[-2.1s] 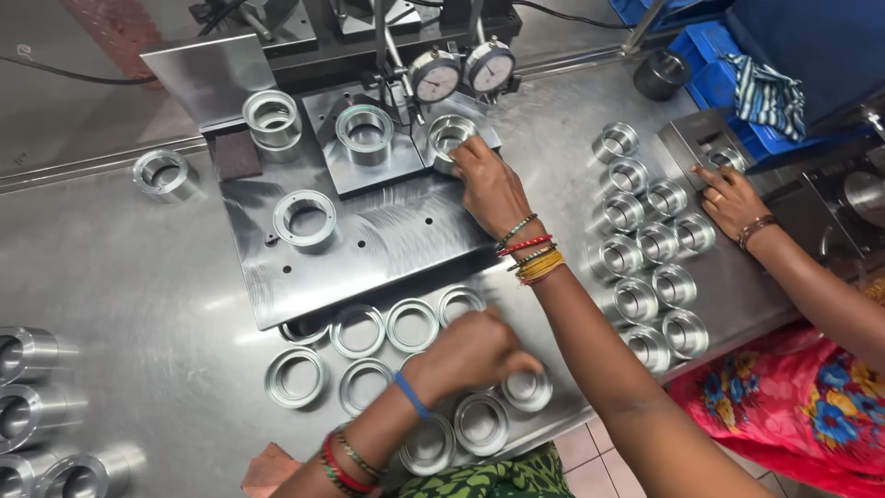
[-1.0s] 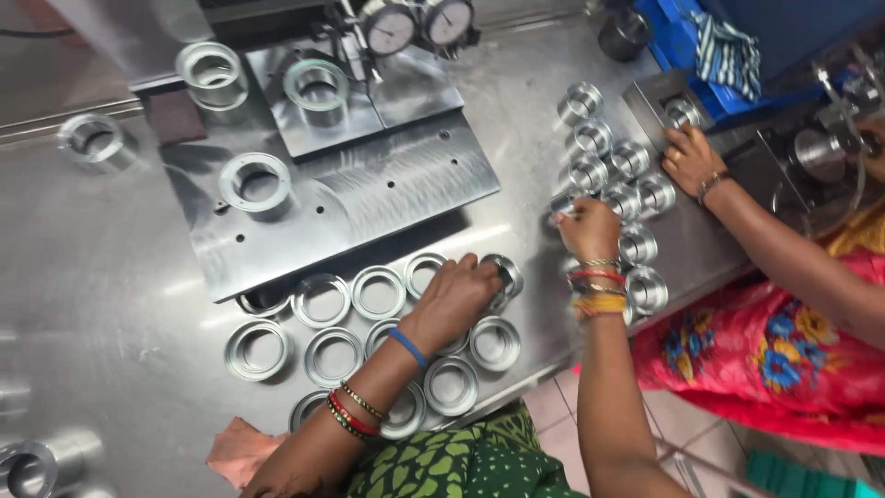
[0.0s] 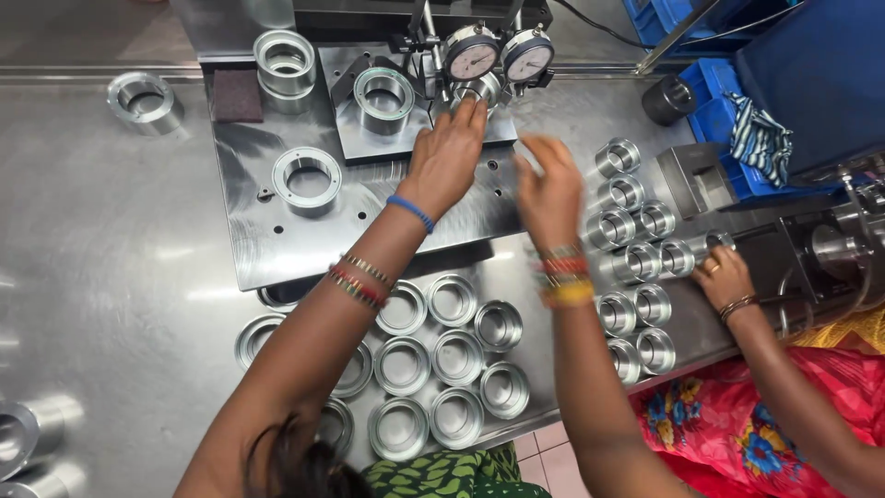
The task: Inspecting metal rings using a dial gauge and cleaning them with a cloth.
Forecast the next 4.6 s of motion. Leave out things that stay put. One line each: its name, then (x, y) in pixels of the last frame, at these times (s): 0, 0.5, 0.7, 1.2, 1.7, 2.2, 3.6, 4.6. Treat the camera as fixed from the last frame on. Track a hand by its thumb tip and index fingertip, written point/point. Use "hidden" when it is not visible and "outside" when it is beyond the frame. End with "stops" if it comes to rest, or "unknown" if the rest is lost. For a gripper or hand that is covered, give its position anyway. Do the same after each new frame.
steel ring: (474, 94) (528, 268) (494, 258) (484, 264) stops
steel ring: (614, 314) (588, 293) (566, 282) (491, 111) (474, 74) (551, 344) (532, 346) (532, 346)
steel ring: (614, 228) (614, 228) (614, 228) (614, 228) (594, 226) (578, 224) (562, 263) (521, 303)
steel ring: (621, 360) (621, 360) (621, 360) (621, 360) (621, 360) (621, 360) (608, 325) (470, 99)
left hand: (465, 145)/(481, 98) (519, 297)/(517, 278) (514, 288)/(483, 278) (466, 221)/(448, 223) (458, 120)/(469, 99) (529, 361)/(537, 344) (549, 288)/(549, 268) (399, 336)/(399, 335)
right hand: (520, 158)/(523, 136) (563, 309)/(580, 296) (566, 289)/(564, 289) (499, 144)/(488, 127) (554, 190)/(569, 168) (573, 239)/(577, 237) (584, 336)/(597, 322) (461, 119)/(461, 106)

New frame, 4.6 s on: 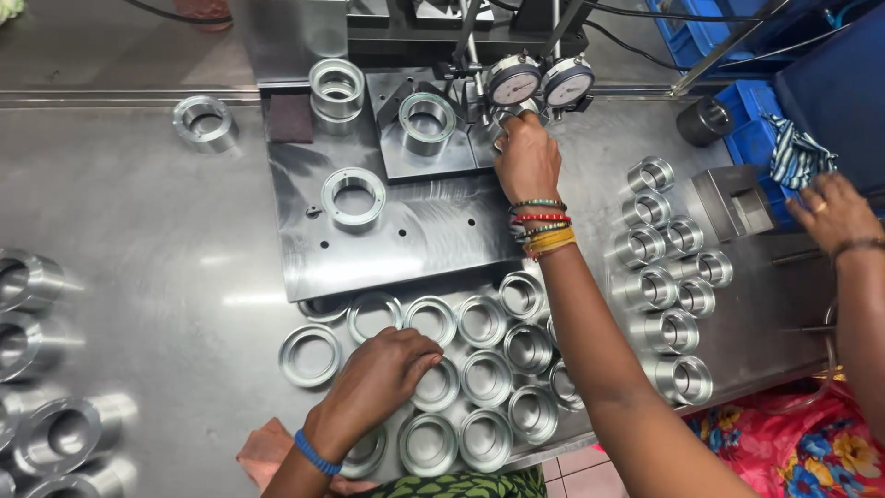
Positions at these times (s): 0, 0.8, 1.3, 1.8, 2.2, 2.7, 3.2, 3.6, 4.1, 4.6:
steel ring: (527, 347) (527, 347) (498, 378) (468, 363) (439, 346) (404, 338) (349, 385) stops
steel ring: (521, 295) (521, 295) (493, 334) (481, 321) (464, 313) (438, 304) (363, 330) stops
steel ring: (567, 385) (567, 385) (538, 422) (482, 418) (445, 402) (416, 390) (370, 430) stops
steel ring: (556, 332) (556, 332) hidden hidden hidden hidden (445, 356) (411, 390) stops
steel ring: (514, 125) (576, 293) (533, 358) (521, 343) (503, 342) (475, 328) (414, 341) stops
steel ring: (532, 412) (532, 412) (500, 441) (443, 441) (401, 423) stops
steel ring: (487, 378) (482, 361) (456, 395) (426, 381) (384, 356) stops
salmon pink cloth: (268, 454) (268, 454) (268, 454) (268, 454) (268, 454) (268, 454) (268, 454) (233, 426) (257, 423) (170, 431)
left hand: (437, 361)/(436, 359) (522, 432)/(512, 381) (491, 446)/(460, 387) (424, 423)/(417, 383) (372, 304)/(343, 272) (345, 286)/(304, 276) (164, 359)/(161, 340) (213, 442)/(198, 435) (195, 455)/(183, 449) outside/(24, 455)
right hand: (502, 142)/(503, 129) (578, 276)/(581, 266) (499, 365)/(504, 327) (461, 343)/(484, 312) (440, 329)/(472, 303) (415, 314)/(453, 286) (446, 325)/(456, 304) (277, 443)/(263, 430) (273, 448)/(267, 435) (266, 496)/(268, 485)

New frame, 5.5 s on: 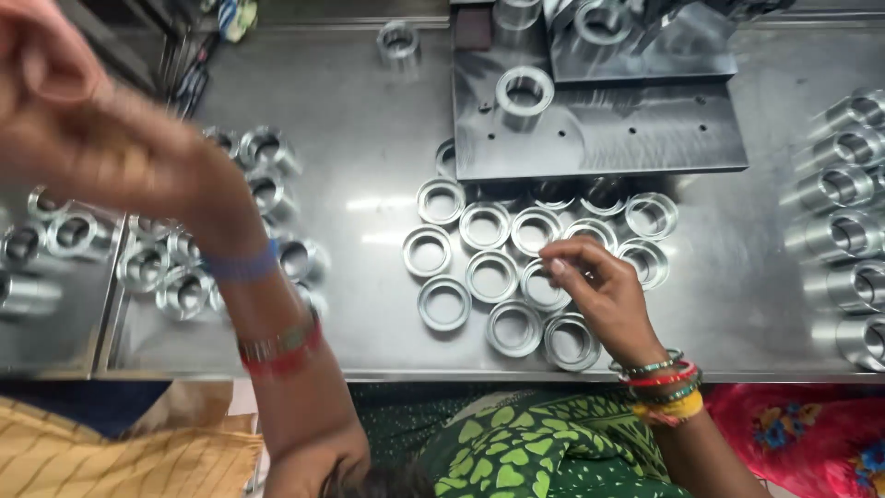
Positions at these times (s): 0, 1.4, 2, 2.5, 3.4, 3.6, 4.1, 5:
large maroon patterned cloth: hidden hidden hidden (772, 260) (600, 270) (592, 297) (556, 267) (551, 275)
left hand: (94, 89)/(53, 57) (568, 197)/(562, 199) (609, 196)/(572, 212) (603, 252)/(610, 227) (568, 224)/(559, 210) (570, 295)/(575, 273) (551, 291)/(546, 257) (538, 298)/(535, 271)
right hand: (553, 266)/(542, 255) (618, 166)/(623, 151) (627, 199)/(628, 180) (814, 273)/(802, 266) (661, 254)/(637, 260) (680, 255)/(674, 251) (673, 185)/(671, 184) (636, 175)/(642, 159)

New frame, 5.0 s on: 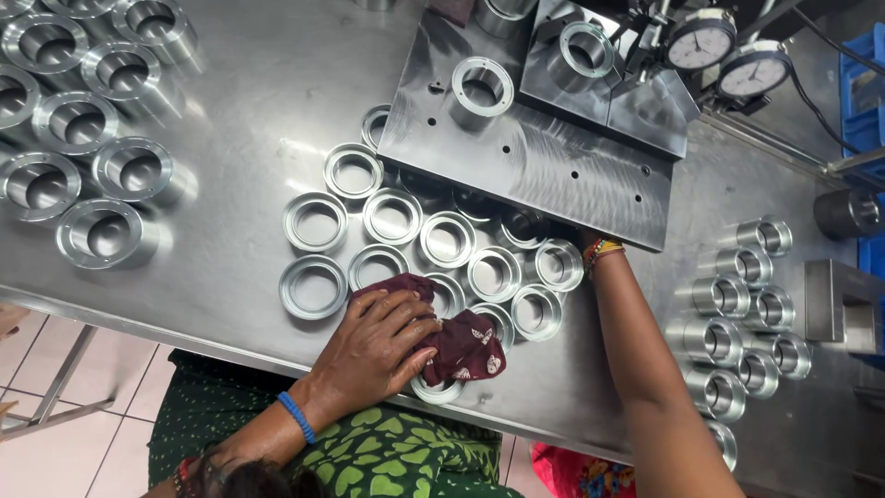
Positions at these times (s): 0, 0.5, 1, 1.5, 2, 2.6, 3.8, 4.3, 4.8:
large maroon patterned cloth: (449, 339) (473, 337) (382, 330) (382, 330) (382, 330) (380, 372) (215, 260) (295, 158) (410, 131)
small maroon patterned cloth: hidden (657, 286) (541, 425) (474, 426) (450, 410) hidden hidden hidden hidden
left hand: (433, 358)/(435, 325) (452, 340)/(454, 304) (518, 307)/(523, 288) (420, 239)/(456, 253) (407, 344)/(402, 314) (40, 294)/(64, 271) (175, 93)/(183, 77) outside (164, 28)/(197, 20)
right hand: (570, 194)/(579, 177) (692, 328)/(697, 312) (668, 315)/(682, 304) (617, 344)/(610, 328) (751, 349)/(743, 313) (378, 403)/(367, 335) (229, 258)/(218, 193) (433, 51)/(444, 78) (613, 21)/(604, 29)

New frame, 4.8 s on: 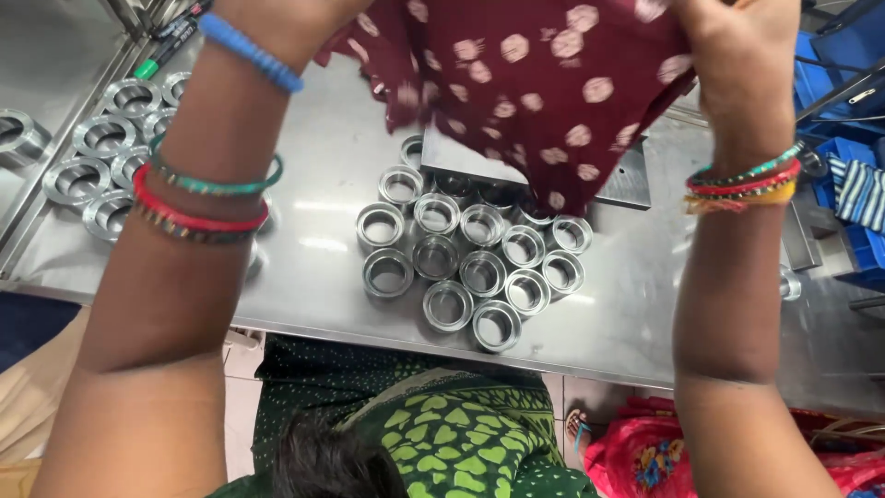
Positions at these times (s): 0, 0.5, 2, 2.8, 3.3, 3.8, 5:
large maroon patterned cloth: (532, 83) (472, 253) (478, 280) (564, 154) outside outside outside
left hand: (395, 24)/(407, 22) (351, 309)/(368, 293) (495, 214)/(508, 193) (650, 2)/outside outside outside outside
right hand: outside (603, 337)/(583, 313) (531, 204)/(527, 202) (645, 23)/(627, 17) unknown

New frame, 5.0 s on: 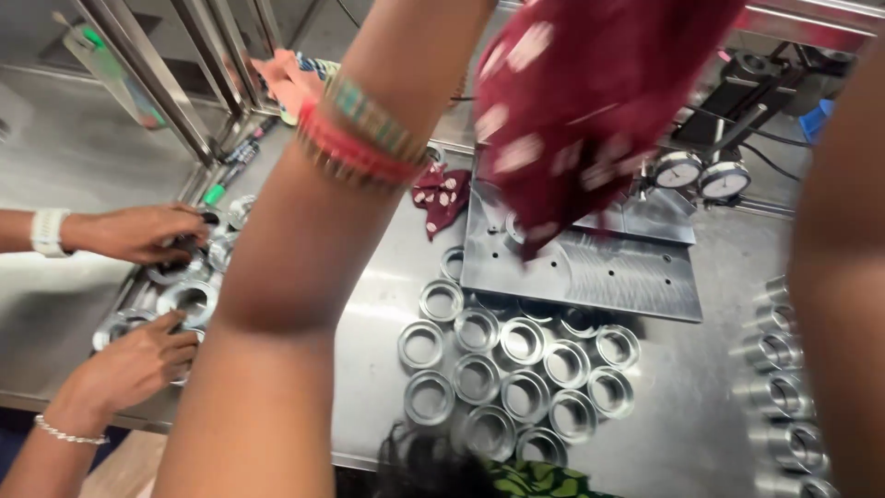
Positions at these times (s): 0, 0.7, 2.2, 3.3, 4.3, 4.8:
large maroon patterned cloth: (588, 104) (471, 241) (480, 270) (460, 305) (451, 328) (341, 437)
maroon cloth scrap: hidden hidden hidden (651, 351) (637, 337) (747, 345)
left hand: (501, 6)/(500, 3) (458, 145)/(430, 142) (589, 256)/(563, 281) (350, 223)/(336, 236) (515, 363)/(528, 375) (283, 350)/(303, 358)
right hand: outside (513, 214)/(514, 204) (599, 128)/(612, 133) (742, 271)/(753, 277) (651, 300)/(646, 292) (776, 303)/(768, 284)

